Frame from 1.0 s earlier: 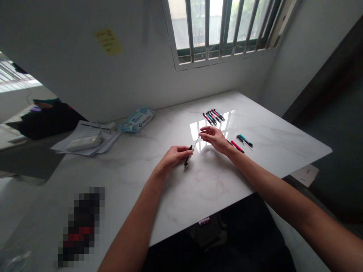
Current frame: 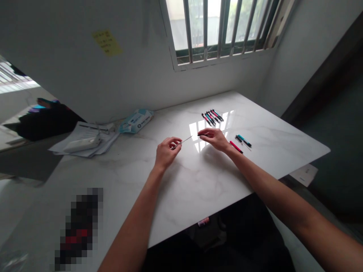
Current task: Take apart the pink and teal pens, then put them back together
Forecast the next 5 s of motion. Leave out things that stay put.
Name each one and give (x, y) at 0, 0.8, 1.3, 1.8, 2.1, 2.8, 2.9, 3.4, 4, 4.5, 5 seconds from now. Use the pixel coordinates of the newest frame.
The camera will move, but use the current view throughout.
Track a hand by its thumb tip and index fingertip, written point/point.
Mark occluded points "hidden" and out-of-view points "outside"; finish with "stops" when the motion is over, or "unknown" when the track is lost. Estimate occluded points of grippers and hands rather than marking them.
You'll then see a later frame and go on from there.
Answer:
black and white pen: (175, 144) (184, 149) (184, 149) (184, 149) (184, 148) (185, 149) (185, 149) (185, 149) (186, 152) (199, 122) (203, 119)
black pen grip section: (202, 135) (197, 144) (194, 146) (194, 146) (194, 145) (194, 146) (194, 145) (194, 146) (195, 148) (201, 136) (207, 124)
left hand: (182, 145)/(183, 142) (188, 149)/(190, 147) (191, 149)/(192, 148) (190, 149)/(191, 148) (190, 149)/(191, 146) (190, 148)/(192, 147) (190, 148)/(192, 147) (191, 149)/(192, 147) (178, 140)/(177, 133) (173, 142)/(176, 136) (176, 142)/(180, 138)
right hand: (201, 136)/(199, 133) (195, 147)/(193, 143) (194, 147)/(193, 146) (196, 146)/(197, 146) (196, 147)/(195, 145) (195, 146)/(197, 146) (195, 146)/(197, 146) (195, 146)/(199, 147) (198, 150)/(195, 150) (207, 124)/(206, 124) (220, 130)/(213, 125)

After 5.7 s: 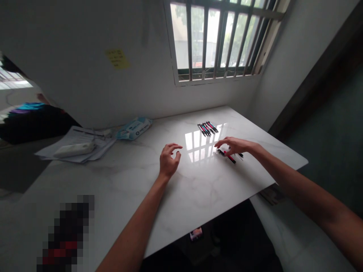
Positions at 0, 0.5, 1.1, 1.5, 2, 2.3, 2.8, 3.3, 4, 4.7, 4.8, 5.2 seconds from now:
pink pen barrel: (230, 157) (230, 157) (230, 157) (230, 157) (230, 157) (230, 157) (230, 157) (230, 157) (229, 156) (222, 150) (208, 156) (194, 163)
black pen grip section: (221, 152) (201, 153) (191, 155) (192, 156) (194, 156) (195, 157) (195, 157) (195, 159) (187, 151) (189, 155) stops
small pen tip cone: hidden hidden (220, 150) (207, 148) (198, 154) (198, 154) (198, 156) (198, 158) (192, 154) (191, 162) (192, 162) hidden
left hand: (178, 151)/(183, 148) (193, 155)/(191, 151) (193, 158)/(192, 155) (193, 159)/(193, 157) (194, 160)/(194, 158) (194, 160)/(194, 158) (195, 160)/(194, 158) (196, 161)/(196, 159) (187, 150)/(186, 149) (191, 153)/(190, 151) (192, 154)/(191, 152) (195, 157)/(193, 154)
right hand: (225, 155)/(215, 148) (204, 157)/(196, 145) (220, 152)/(216, 147) (209, 151)/(207, 148) (197, 156)/(197, 152) (198, 157)/(197, 153) (197, 156)/(197, 154) (198, 157)/(201, 162) (226, 156)/(225, 153) (224, 155)/(222, 152) (212, 160)/(211, 156) (195, 169)/(196, 164)

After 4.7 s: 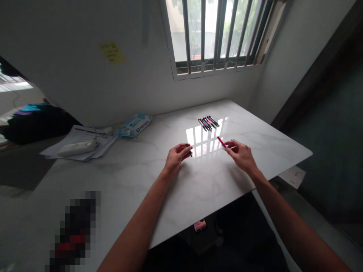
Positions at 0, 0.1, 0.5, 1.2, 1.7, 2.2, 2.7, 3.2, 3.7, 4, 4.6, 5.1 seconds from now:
pink pen barrel: (223, 144) (209, 150) (195, 158) (194, 157) (193, 161) (193, 161) (193, 161) (194, 161) (193, 159) (190, 157) (192, 161) (194, 159)
thin pen refill: hidden (230, 154) (230, 154) hidden hidden hidden (225, 148) (205, 140) (199, 145) (192, 139) (196, 146) (197, 145)
left hand: (192, 148)/(190, 146) (193, 149)/(191, 147) (195, 151)/(194, 149) (195, 151)/(195, 148) (199, 155)/(199, 151) (200, 156)/(200, 151) (199, 155)/(199, 151) (200, 156)/(199, 150) (198, 154)/(197, 147) (193, 150)/(192, 145) (196, 154)/(195, 153) (197, 154)/(195, 153)
right hand: (224, 149)/(223, 146) (212, 154)/(211, 150) (196, 164)/(196, 159) (229, 152)/(228, 152) (206, 149)/(203, 149) (202, 150)/(200, 150) (232, 151)/(231, 153) (204, 144)/(203, 142) (205, 149)/(203, 144) (219, 153)/(219, 152) (202, 133)/(203, 131) (199, 137)/(199, 134)

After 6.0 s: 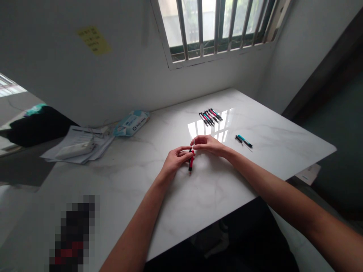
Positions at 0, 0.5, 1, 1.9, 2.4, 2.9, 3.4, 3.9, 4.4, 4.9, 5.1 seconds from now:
pink pen barrel: (191, 162) (192, 160) (192, 161) (171, 147) (175, 148) (176, 149) (182, 151) stops
black pen grip section: (191, 150) (192, 151) (193, 141) (200, 136) (196, 139) (196, 140) (192, 147) stops
thin pen refill: (194, 143) (196, 145) (196, 147) (183, 141) (186, 143) (187, 145) hidden hidden hidden hidden hidden
left hand: (195, 154)/(193, 148) (196, 154)/(193, 147) (197, 154)/(193, 147) (177, 146)/(178, 144) (179, 148)/(181, 146) (180, 149)/(182, 147) (187, 151)/(188, 150) stops
right hand: (193, 148)/(192, 145) (196, 140)/(196, 140) (198, 137)/(197, 136) (199, 138)/(198, 135) (197, 142)/(195, 139) (197, 142)/(194, 140) (193, 148)/(192, 146) (195, 148)/(194, 147) (193, 145)/(194, 149) (194, 147)/(196, 149) (194, 148)/(195, 149)

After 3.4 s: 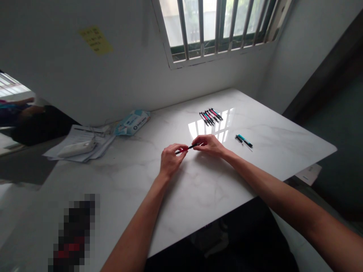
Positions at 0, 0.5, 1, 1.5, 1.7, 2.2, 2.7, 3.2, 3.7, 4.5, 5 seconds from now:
pink pen barrel: (182, 150) (182, 151) (184, 152) (183, 152) (183, 151) (184, 152) (184, 153) (184, 152) (184, 151) (189, 137) (199, 121)
black pen grip section: (192, 147) (192, 148) (193, 149) (192, 148) (192, 148) (193, 148) (194, 149) (193, 148) (192, 148) (199, 140) (203, 131)
left hand: (187, 150)/(189, 149) (187, 150)/(189, 149) (189, 152)/(191, 151) (188, 151)/(190, 150) (189, 151)/(191, 150) (190, 151)/(192, 150) (191, 151)/(192, 150) (193, 151)/(191, 149) (190, 151)/(187, 141) (178, 147)/(180, 141) (178, 150)/(185, 145)
right hand: (193, 148)/(192, 145) (195, 148)/(194, 146) (193, 145)/(194, 148) (194, 146)/(196, 148) (194, 148)/(195, 148) (194, 147)/(196, 149) (194, 148)/(196, 148) (194, 147)/(197, 148) (193, 148)/(195, 149) (205, 142)/(202, 142) (206, 127)/(204, 127)

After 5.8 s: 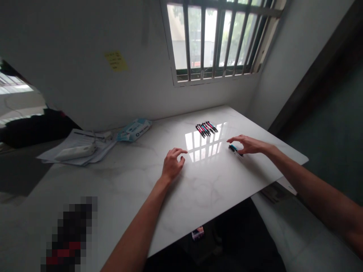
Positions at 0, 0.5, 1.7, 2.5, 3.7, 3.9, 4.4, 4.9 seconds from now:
dark pen grip section: (232, 148) (232, 147) (231, 144) (191, 157) (191, 158) (193, 158) stops
left hand: (182, 157)/(188, 154) (182, 157)/(188, 153) (183, 157)/(189, 154) (195, 160)/(193, 158) stops
right hand: (238, 152)/(227, 143) (235, 152)/(227, 145) (234, 147)/(226, 141) (207, 157)/(200, 149) (196, 156)/(197, 152) (197, 157)/(197, 154) stops

